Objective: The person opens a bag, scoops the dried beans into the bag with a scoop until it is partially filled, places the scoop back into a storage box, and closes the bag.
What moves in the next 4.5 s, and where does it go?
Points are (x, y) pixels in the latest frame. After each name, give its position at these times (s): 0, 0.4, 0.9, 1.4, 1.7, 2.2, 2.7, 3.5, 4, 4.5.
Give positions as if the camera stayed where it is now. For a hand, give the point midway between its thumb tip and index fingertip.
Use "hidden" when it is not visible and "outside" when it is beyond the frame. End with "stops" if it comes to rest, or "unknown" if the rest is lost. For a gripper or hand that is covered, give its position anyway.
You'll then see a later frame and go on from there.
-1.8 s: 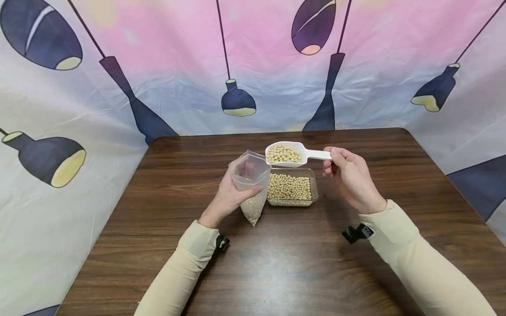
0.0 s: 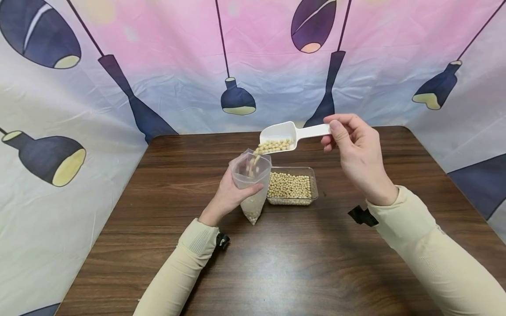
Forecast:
white plastic scoop: (288, 136) (284, 141) (304, 171) (306, 179) (303, 182) (295, 186) (299, 180) (307, 147) (296, 142) (284, 148)
right hand: (321, 122) (316, 129) (313, 164) (315, 160) (317, 168) (313, 178) (321, 177) (335, 148) (328, 142) (319, 138)

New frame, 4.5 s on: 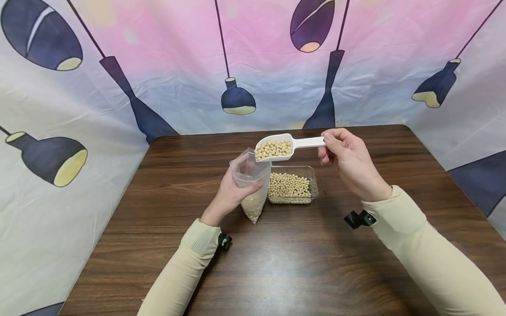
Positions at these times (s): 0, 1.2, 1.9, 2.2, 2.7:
white plastic scoop: (284, 147) (287, 139) (283, 140) (278, 151) (303, 158)
right hand: (318, 137) (324, 125) (320, 127) (314, 134) (322, 140)

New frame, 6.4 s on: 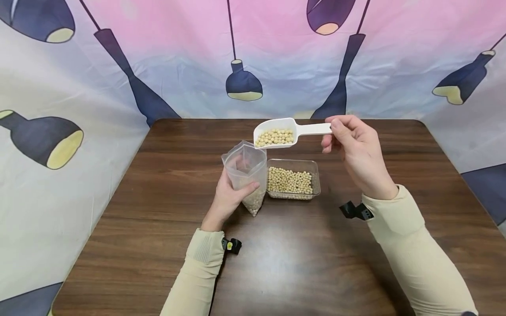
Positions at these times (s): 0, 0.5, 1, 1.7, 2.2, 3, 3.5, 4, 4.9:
white plastic scoop: (285, 133) (281, 132) (280, 132) (304, 170) (315, 176) (305, 182) (301, 184) (305, 175) (302, 143)
right hand: (324, 123) (319, 118) (318, 118) (309, 152) (315, 156) (323, 172) (319, 175) (327, 170) (336, 140)

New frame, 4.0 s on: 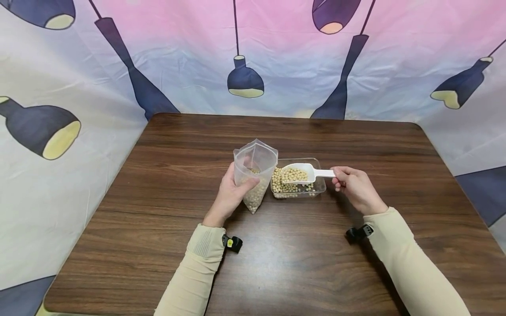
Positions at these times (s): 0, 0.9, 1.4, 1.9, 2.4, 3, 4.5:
white plastic scoop: (304, 174) (304, 142) (290, 140) (284, 145) (265, 161) (308, 140) (294, 175)
left hand: (247, 169) (247, 168) (248, 168) (248, 168) (249, 164) (253, 161) (253, 158)
right hand: (327, 169) (338, 139) (326, 130) (315, 132) (285, 144) (334, 121) (313, 169)

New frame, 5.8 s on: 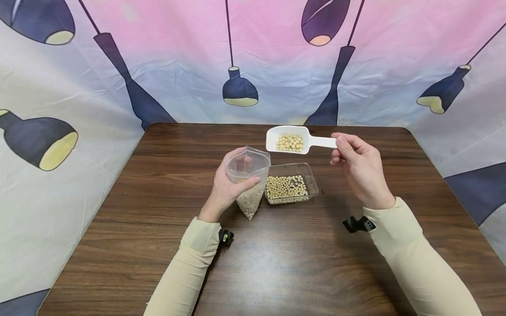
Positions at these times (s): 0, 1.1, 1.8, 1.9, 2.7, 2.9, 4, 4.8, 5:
white plastic scoop: (296, 140) (276, 145) (301, 174) (300, 176) (294, 186) (287, 187) (302, 160) (282, 141) (278, 143)
right hand: (329, 137) (311, 140) (303, 168) (303, 169) (305, 172) (301, 179) (325, 157) (314, 133) (310, 134)

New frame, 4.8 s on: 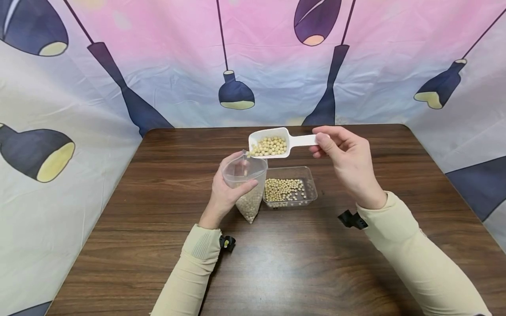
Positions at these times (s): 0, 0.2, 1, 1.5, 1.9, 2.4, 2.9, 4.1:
white plastic scoop: (277, 143) (274, 145) (278, 142) (303, 177) (297, 175) (283, 181) (285, 181) (279, 145)
right hand: (310, 134) (305, 136) (303, 139) (301, 160) (305, 157) (297, 169) (303, 171) (309, 137)

